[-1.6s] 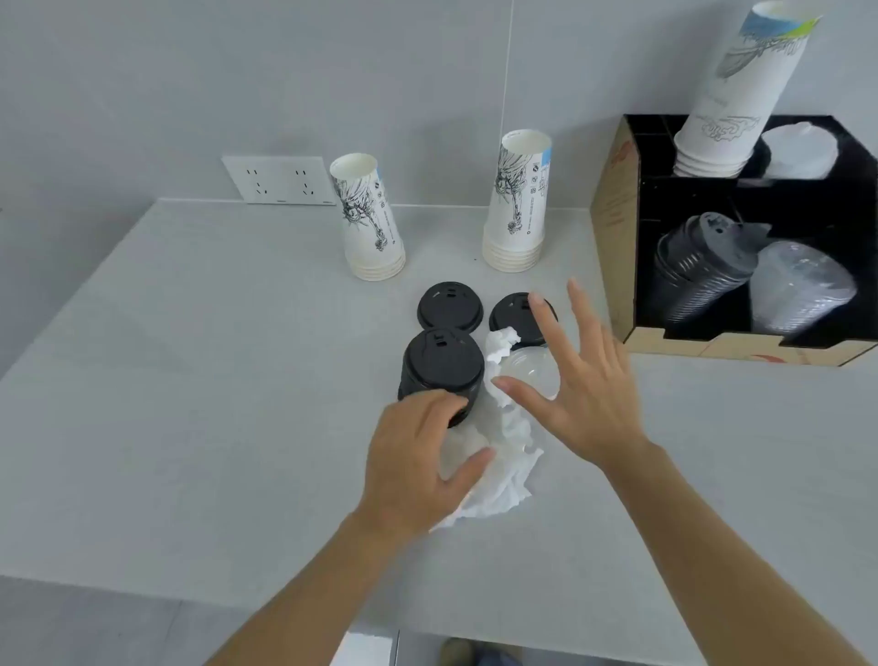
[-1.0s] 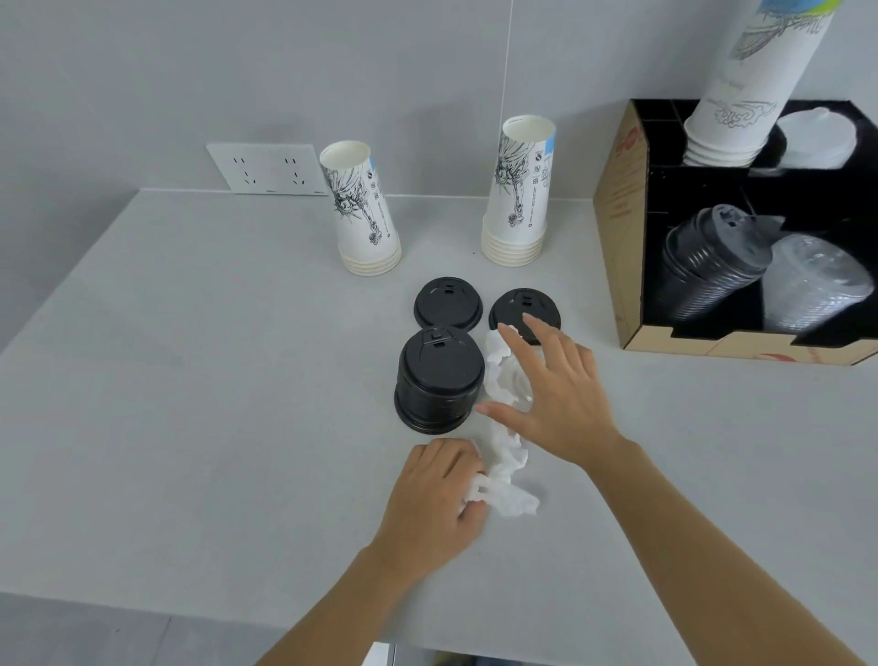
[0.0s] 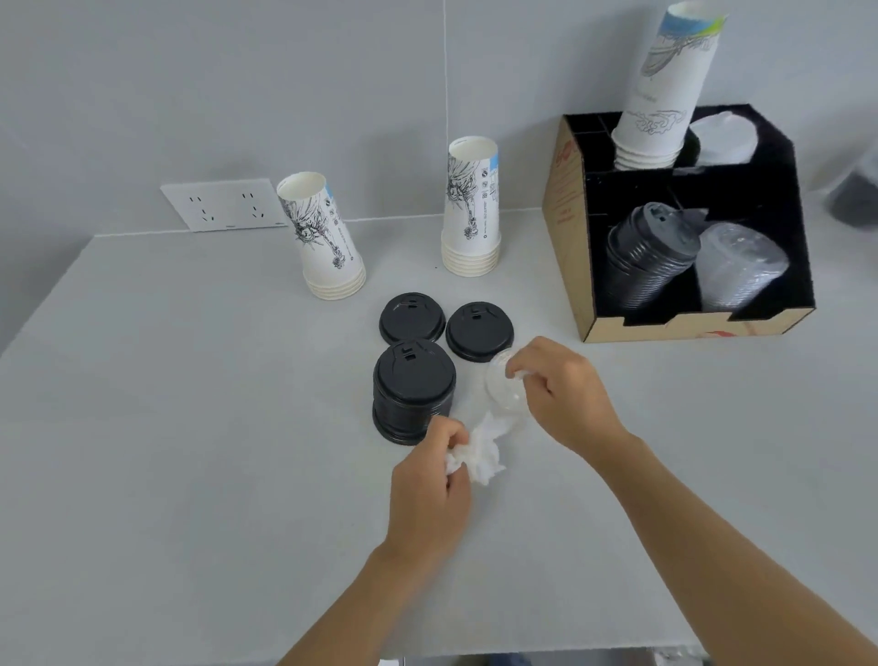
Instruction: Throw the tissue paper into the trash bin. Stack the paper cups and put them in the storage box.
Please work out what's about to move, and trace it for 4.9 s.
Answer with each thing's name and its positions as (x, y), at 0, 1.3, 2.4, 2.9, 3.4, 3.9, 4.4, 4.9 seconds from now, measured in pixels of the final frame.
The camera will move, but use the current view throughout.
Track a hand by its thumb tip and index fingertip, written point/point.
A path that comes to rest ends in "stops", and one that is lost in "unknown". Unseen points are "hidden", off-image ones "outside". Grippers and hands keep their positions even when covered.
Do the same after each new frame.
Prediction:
large crumpled white tissue: (477, 450) outside outside outside outside outside hidden hidden
small crumpled white tissue: (519, 373) hidden hidden outside outside hidden hidden hidden
left hand: (452, 466)/(470, 453) outside outside outside outside outside/(840, 422) (492, 363)/(437, 283) (381, 342)/(332, 280)
right hand: (539, 369)/(512, 375) outside outside outside outside outside (575, 386)/(644, 265) (459, 334)/(499, 232)

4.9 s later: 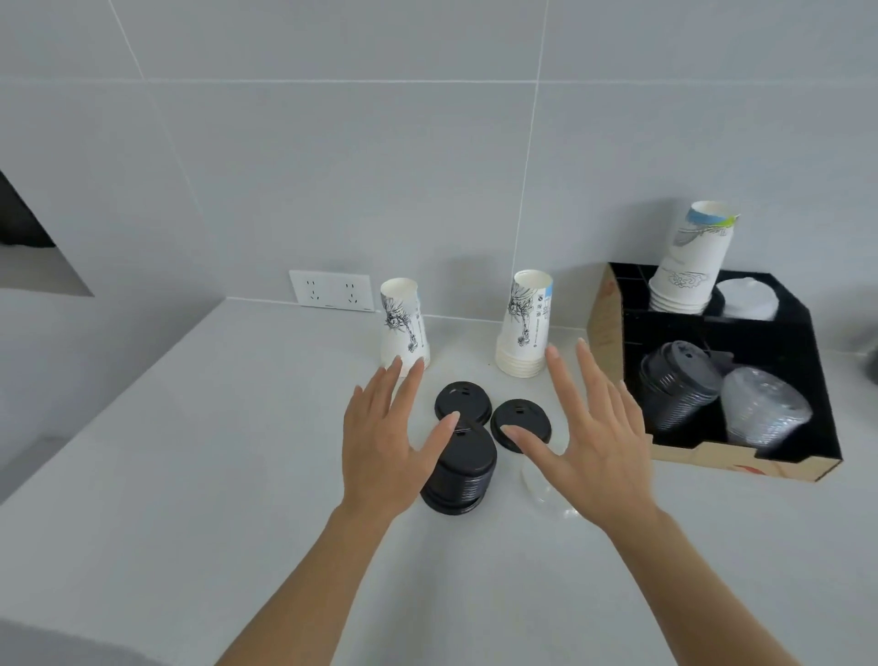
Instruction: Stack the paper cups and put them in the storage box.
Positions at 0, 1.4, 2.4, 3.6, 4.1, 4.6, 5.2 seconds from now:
stack of printed paper cups: (403, 323) (401, 319) (498, 130) (528, 305) (528, 313) (542, 239) (779, 32)
stack of printed paper cups: (524, 323) (524, 323) (524, 323) (524, 323) (523, 357) (545, 295) (752, 141)
left hand: (452, 409)/(420, 359) (409, 334)/(385, 318) (508, 167)/(488, 138) (500, 297)/(509, 300) (504, 307)/(527, 311) (515, 238)/(541, 241) (716, 44)/(750, 52)
right hand: (511, 413)/(549, 345) (395, 347)/(424, 299) (464, 186)/(510, 108) (541, 320)/(554, 307) (553, 318)/(529, 320) (578, 238)/(550, 250) (826, 43)/(761, 61)

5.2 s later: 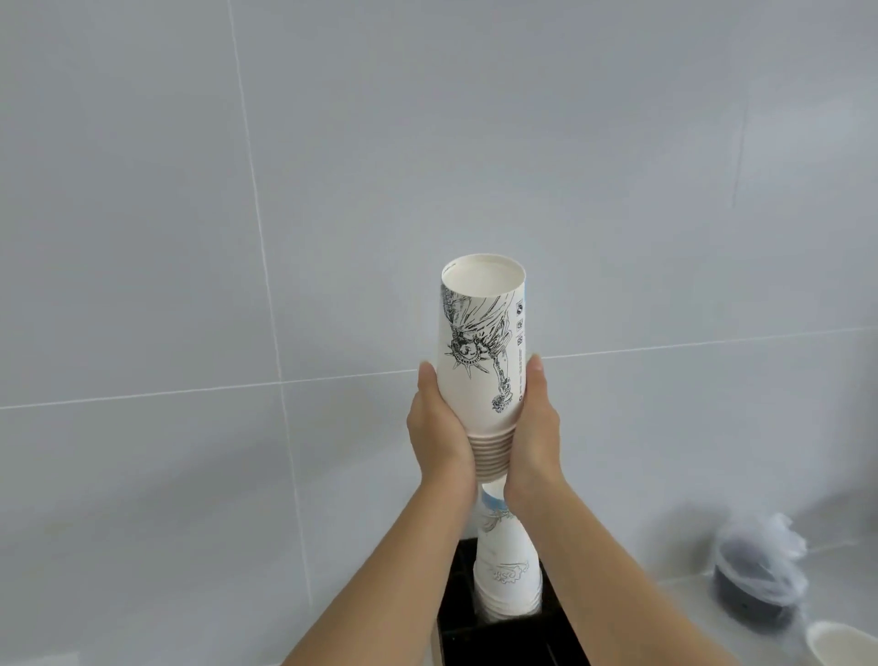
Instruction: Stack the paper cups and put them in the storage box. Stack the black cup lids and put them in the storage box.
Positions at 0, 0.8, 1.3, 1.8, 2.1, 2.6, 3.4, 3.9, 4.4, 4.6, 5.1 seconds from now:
stack of printed paper cups: (483, 350) (498, 478) (505, 478) (506, 489) stops
stack of printed paper cups: (491, 466) (519, 562) (521, 567) hidden hidden hidden hidden hidden hidden hidden hidden
left hand: (432, 361)/(466, 365) (475, 511)/(494, 513) (460, 482)/(482, 498) (448, 545)/(408, 473) outside/(282, 574) outside outside outside outside outside outside
right hand: (525, 359)/(481, 367) (540, 494)/(509, 505) (549, 483)/(534, 500) (477, 522)/(516, 438) outside/(403, 543) outside outside outside outside outside outside

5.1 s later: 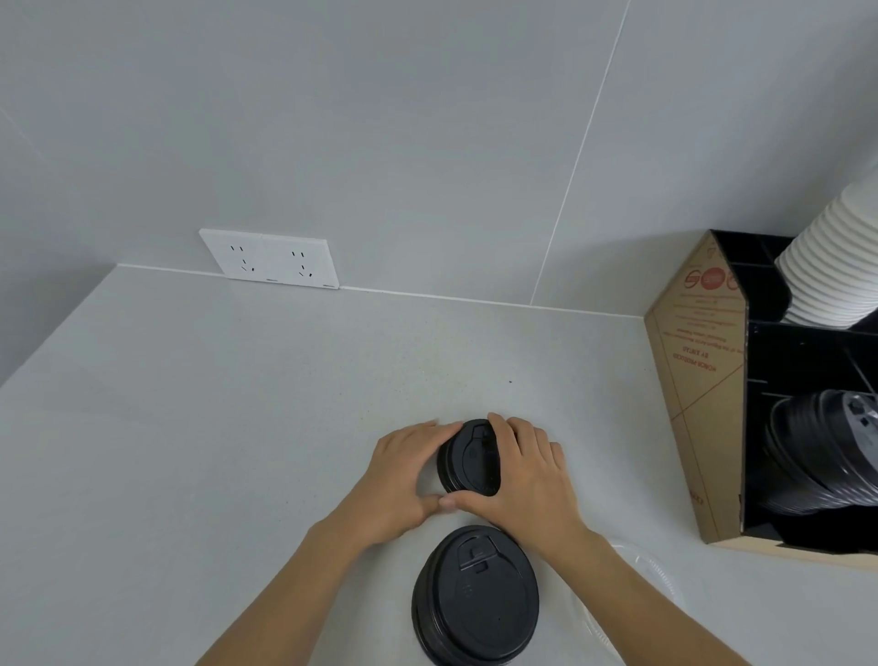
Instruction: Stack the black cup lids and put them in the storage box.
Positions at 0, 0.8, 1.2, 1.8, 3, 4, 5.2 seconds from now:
black cup lid: (473, 457) (481, 463) (476, 450) (468, 456) (493, 518) (476, 592) (475, 608)
stack of black cup lids: (476, 596) (476, 596) (476, 596) (476, 596) (476, 596) (476, 596) (476, 665)
left hand: (464, 493)/(460, 415) (478, 492)/(461, 423) (478, 477)/(451, 401) (443, 415)/(453, 423) (469, 467)/(473, 468) (455, 547)/(466, 535) (451, 568)/(456, 540)
right hand: (433, 491)/(488, 443) (469, 464)/(499, 427) (464, 465)/(491, 408) (476, 411)/(477, 411) (510, 443)/(501, 462) (474, 537)/(462, 539) (480, 576)/(470, 545)

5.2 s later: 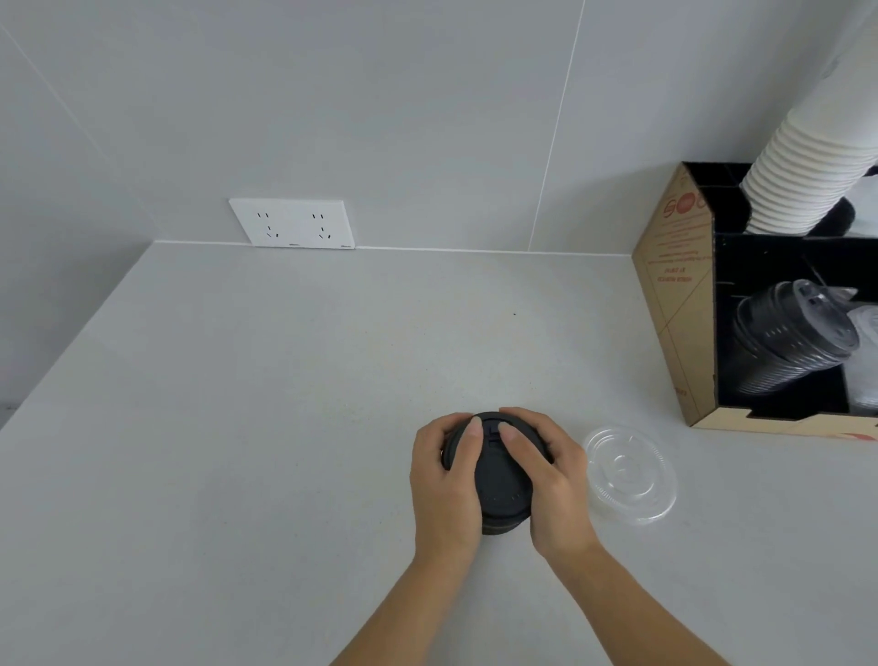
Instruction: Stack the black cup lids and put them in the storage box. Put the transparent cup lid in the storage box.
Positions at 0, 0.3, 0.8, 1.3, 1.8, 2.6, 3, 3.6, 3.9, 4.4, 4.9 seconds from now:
black cup lid: (497, 464) (505, 450) (654, 404) outside outside (828, 280) (826, 278) (867, 278) stops
stack of black cup lids: (501, 505) (509, 487) (623, 446) (869, 341) (844, 330) (793, 334) (796, 332) (832, 332) (821, 319) stops
left hand: (476, 427)/(478, 415) (486, 410)/(495, 402) (639, 378)/(633, 350) outside outside (793, 257)/(796, 259) (798, 251)/(791, 261) (839, 239)/(780, 240) (827, 224)/(764, 202) (825, 277)/(735, 205) (654, 409)/(596, 339)
right hand: (500, 432)/(489, 417) (516, 413)/(502, 398) (683, 369)/(652, 358) outside outside (847, 254)/(815, 252) (839, 256)/(807, 254) outside/(868, 241) outside outside (677, 441)/(717, 357)

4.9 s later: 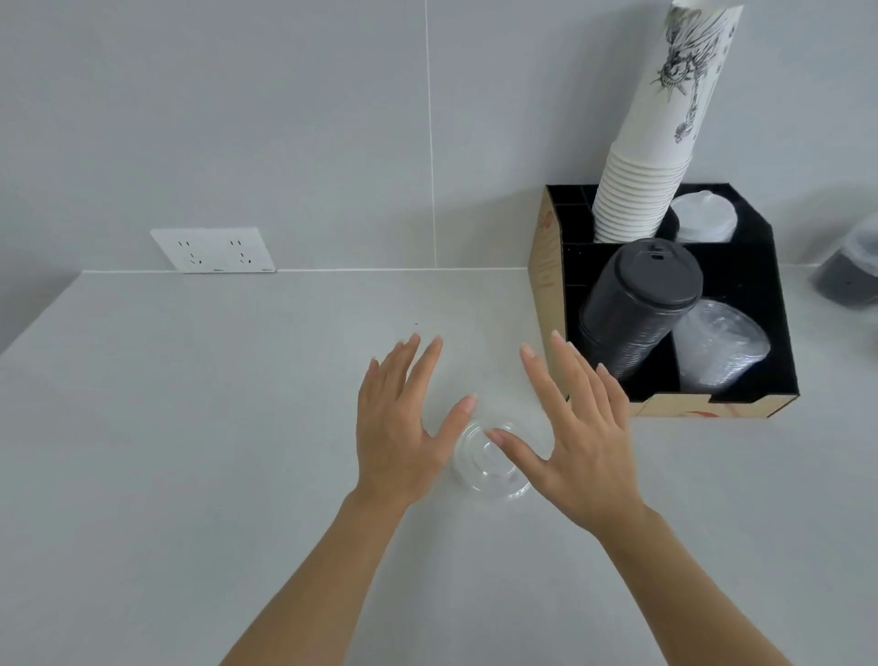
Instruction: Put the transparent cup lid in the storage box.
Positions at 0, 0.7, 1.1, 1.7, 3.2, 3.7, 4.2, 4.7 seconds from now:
transparent cup lid: (494, 459) (496, 455) (499, 459) (573, 442) (734, 321) (722, 329) (749, 318) (766, 310)
left hand: (470, 389)/(438, 334) (485, 463)/(463, 422) (492, 482)/(472, 425) (550, 438)/(540, 401) (742, 344)/(714, 296) (708, 375)/(686, 332) (754, 346)/(755, 289) (816, 209)/(769, 158)
right hand: (490, 415)/(526, 343) (480, 474)/(531, 432) (479, 483)/(521, 438) (601, 430)/(604, 412) (737, 336)/(751, 312) (728, 339)/(733, 321) (738, 327)/(744, 308) (778, 246)/(800, 202)

